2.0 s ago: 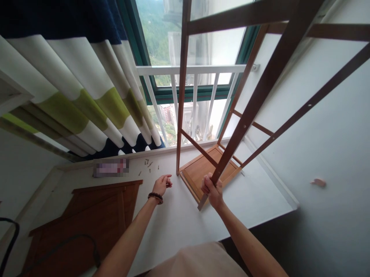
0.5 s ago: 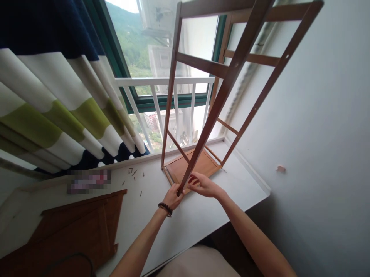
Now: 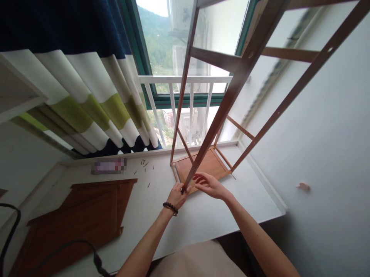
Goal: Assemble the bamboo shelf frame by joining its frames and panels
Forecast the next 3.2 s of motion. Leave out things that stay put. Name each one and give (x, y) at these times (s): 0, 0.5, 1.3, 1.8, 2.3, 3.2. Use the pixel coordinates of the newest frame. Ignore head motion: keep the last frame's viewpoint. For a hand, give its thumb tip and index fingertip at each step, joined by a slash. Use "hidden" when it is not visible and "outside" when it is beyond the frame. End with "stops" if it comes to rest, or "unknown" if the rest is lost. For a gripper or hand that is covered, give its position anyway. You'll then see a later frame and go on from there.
bamboo shelf frame with side ladders and base panel: (201, 166) (201, 169) (199, 167) (197, 169) (197, 168) (193, 169)
left hand: (189, 188)/(185, 192) (180, 190)/(179, 184) (176, 186)/(177, 181) unknown
right hand: (198, 186)/(193, 177) (202, 182)/(202, 184) (196, 185)/(197, 191) (227, 175)/(227, 169) (226, 175)/(225, 173) (218, 179)/(219, 176)

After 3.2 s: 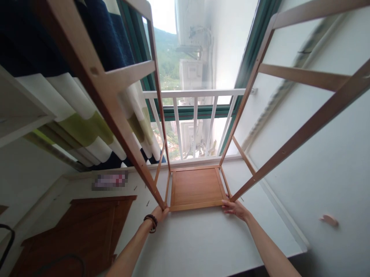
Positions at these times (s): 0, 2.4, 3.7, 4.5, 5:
bamboo shelf panel: (69, 240) (69, 240) (54, 270) (42, 275) (62, 249)
right hand: (224, 202)/(225, 196) (177, 223)/(177, 220) (140, 237)/(142, 230) (93, 244)/(97, 244) (107, 244)/(110, 233)

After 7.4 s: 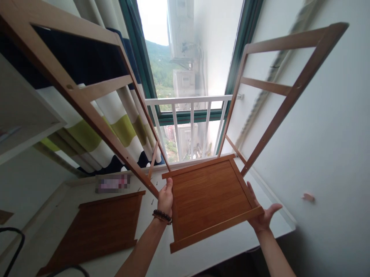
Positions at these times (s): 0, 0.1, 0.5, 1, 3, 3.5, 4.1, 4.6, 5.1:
bamboo shelf frame with side ladders and base panel: (232, 146) (232, 146) (232, 146) (195, 201) (196, 192) (195, 193) (195, 190) (192, 191) (188, 193)
bamboo shelf panel: (209, 200) (209, 200) (207, 184) (206, 172) (203, 156) (196, 159) (197, 157) (201, 156) (200, 157)
left hand: (172, 177)/(178, 179) (173, 176)/(180, 178) (126, 193)/(118, 170) (128, 160)/(142, 149) (168, 164)/(170, 165) (164, 164)/(167, 166) (171, 164)/(171, 166) (172, 164)/(169, 165) (173, 164)/(169, 171)
right hand: (277, 204)/(247, 188) (275, 208)/(245, 190) (229, 193)/(229, 186) (226, 177)/(226, 172) (225, 163)/(230, 158) (221, 162)/(223, 158) (222, 160)/(224, 157) (218, 162)/(216, 157) (203, 166)/(205, 166)

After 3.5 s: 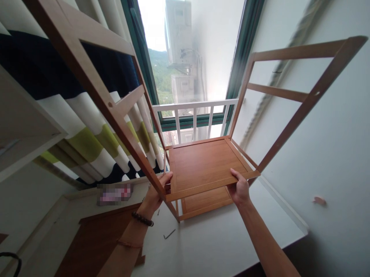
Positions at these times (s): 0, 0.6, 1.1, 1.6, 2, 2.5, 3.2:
bamboo shelf frame with side ladders and base panel: (205, 202) (206, 199) (203, 200) (199, 203) (196, 206) (194, 207) (197, 206)
left hand: (173, 174)/(175, 176) (181, 174)/(180, 175) (181, 174)/(178, 175) (182, 174)/(179, 181) (173, 174)/(180, 189) (171, 176)/(178, 192) (169, 211)/(165, 211)
right hand: (231, 169)/(232, 165) (231, 167)/(233, 163) (228, 169)/(226, 164) (213, 174)/(215, 174) (215, 176)/(216, 175) (215, 177)/(217, 176) (217, 178)/(219, 177)

